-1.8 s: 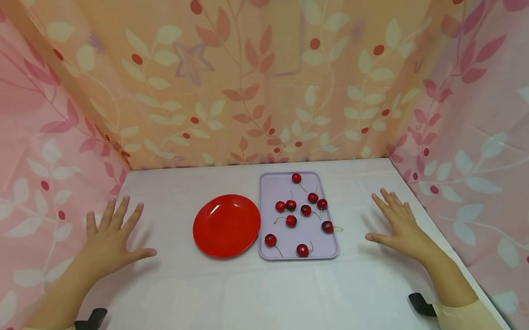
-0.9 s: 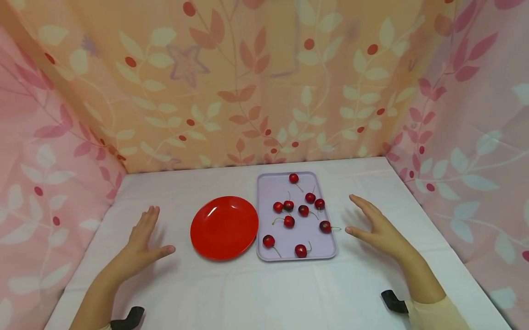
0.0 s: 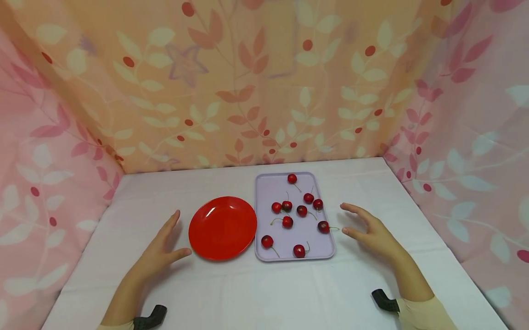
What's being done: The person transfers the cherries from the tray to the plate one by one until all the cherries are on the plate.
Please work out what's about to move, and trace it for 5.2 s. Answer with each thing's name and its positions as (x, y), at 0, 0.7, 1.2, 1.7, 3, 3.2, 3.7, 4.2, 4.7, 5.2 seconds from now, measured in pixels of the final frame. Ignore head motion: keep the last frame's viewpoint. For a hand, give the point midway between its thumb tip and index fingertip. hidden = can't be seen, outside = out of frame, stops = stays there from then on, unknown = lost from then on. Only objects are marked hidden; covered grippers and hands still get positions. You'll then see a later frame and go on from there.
dark red cherry: (323, 227) (323, 227) (324, 228) (324, 231) (286, 224) (273, 225) (243, 224) (216, 225) (204, 229) (209, 231)
left hand: (184, 233) (189, 239) stops
right hand: (343, 219) (338, 228) (336, 231) (337, 230) (297, 220) (284, 220) (252, 216) (223, 216) (208, 221) (206, 223)

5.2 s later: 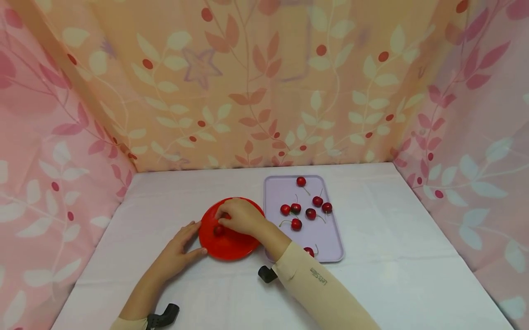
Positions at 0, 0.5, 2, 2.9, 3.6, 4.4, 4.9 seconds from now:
dark red cherry: (308, 252) (308, 252) (308, 252) (308, 252) (306, 251) (308, 242) (309, 237)
right hand: (216, 222) (221, 223) (316, 243) (315, 253) (317, 255) (316, 255) (318, 249)

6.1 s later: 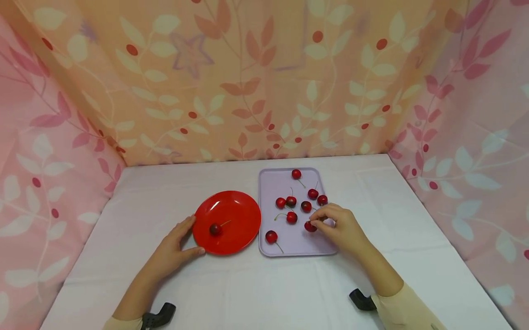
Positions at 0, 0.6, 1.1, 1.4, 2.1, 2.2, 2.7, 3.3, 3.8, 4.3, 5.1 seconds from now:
dark red cherry: (311, 225) (285, 214) (261, 205) (241, 204) (220, 212) (219, 213) (221, 217) (219, 221) stops
right hand: (311, 224) (284, 212) (258, 201) (235, 201) (214, 210) (213, 211) (214, 212) (234, 214) (282, 217) (315, 217) (325, 211)

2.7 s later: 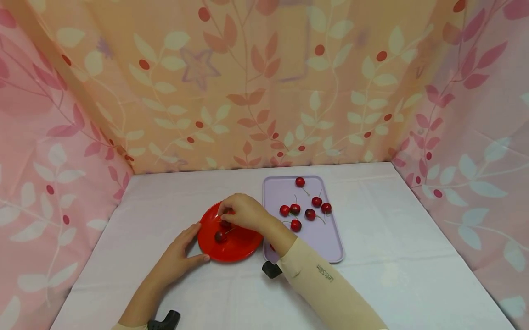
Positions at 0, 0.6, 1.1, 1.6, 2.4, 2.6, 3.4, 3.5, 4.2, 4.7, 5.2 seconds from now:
dark red cherry: (326, 208) (326, 208) (326, 208) (326, 208) (326, 208) (326, 208) (327, 215) (326, 217) (318, 217) (293, 207) (260, 205)
right hand: (219, 218) (239, 220) (286, 223) (319, 224) (329, 217) (327, 218) (330, 218) (329, 218) (318, 212) (292, 203) (257, 199)

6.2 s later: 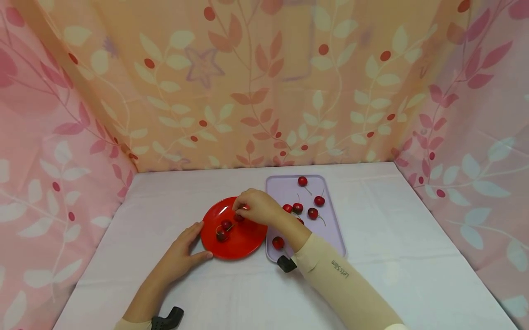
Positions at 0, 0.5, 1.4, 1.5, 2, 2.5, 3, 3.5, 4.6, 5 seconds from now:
dark red cherry: (240, 216) (231, 227) stops
right hand: (234, 213) (236, 211) (287, 211) (294, 209) (313, 209) (320, 206) (322, 207) (324, 211) (318, 219) (319, 216)

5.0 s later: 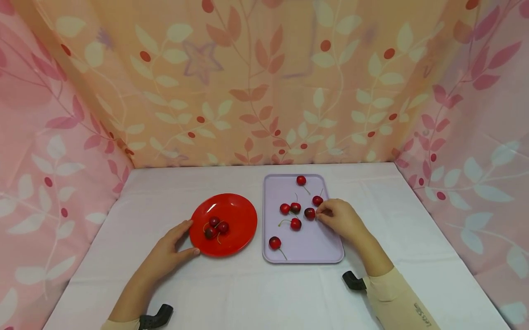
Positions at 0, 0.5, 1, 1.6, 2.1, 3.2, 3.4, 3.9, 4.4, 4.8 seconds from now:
dark red cherry: (310, 214) (307, 208) (292, 204) (261, 204) (225, 212) (234, 219) stops
right hand: (317, 217) (315, 212) (300, 206) (268, 205) (229, 210) (233, 212) (246, 209) (285, 212) (301, 216) (293, 228)

